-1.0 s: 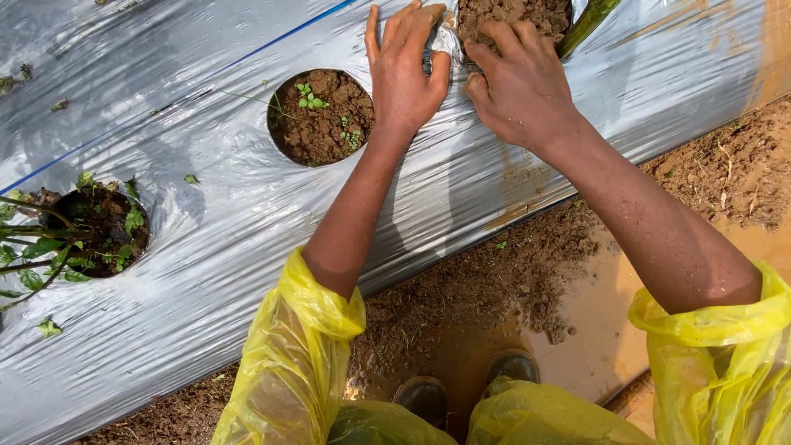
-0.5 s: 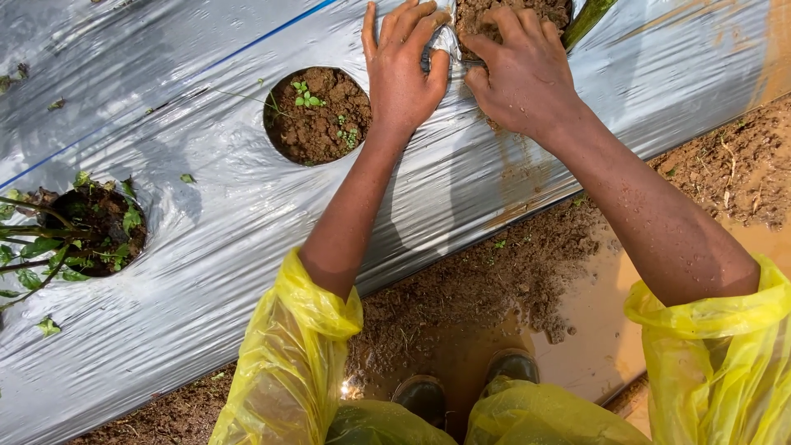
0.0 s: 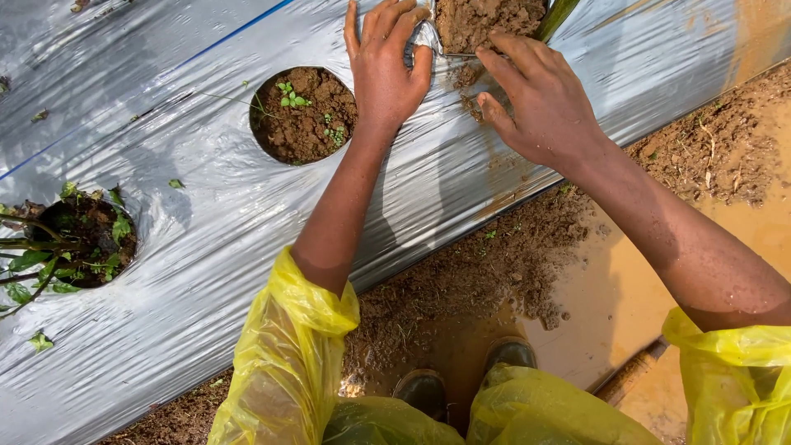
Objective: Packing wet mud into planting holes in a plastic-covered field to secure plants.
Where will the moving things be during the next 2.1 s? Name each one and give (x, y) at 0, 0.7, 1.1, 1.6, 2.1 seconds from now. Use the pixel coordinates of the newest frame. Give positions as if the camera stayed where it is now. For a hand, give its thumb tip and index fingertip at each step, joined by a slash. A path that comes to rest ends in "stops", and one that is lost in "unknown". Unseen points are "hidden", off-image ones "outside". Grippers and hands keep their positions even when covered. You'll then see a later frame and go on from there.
sickle with wooden handle: (648, 351) (648, 351) (648, 351) outside outside
left hand: (419, 41)/(430, 15) (559, 144)/(582, 131) (547, 272)/(566, 263) (543, 285)/(563, 256) (540, 287)/(568, 256)
right hand: (481, 99)/(481, 52) (587, 333)/(592, 304) (630, 371)/(662, 352) (696, 376)/(708, 378) (725, 337)/(728, 327)

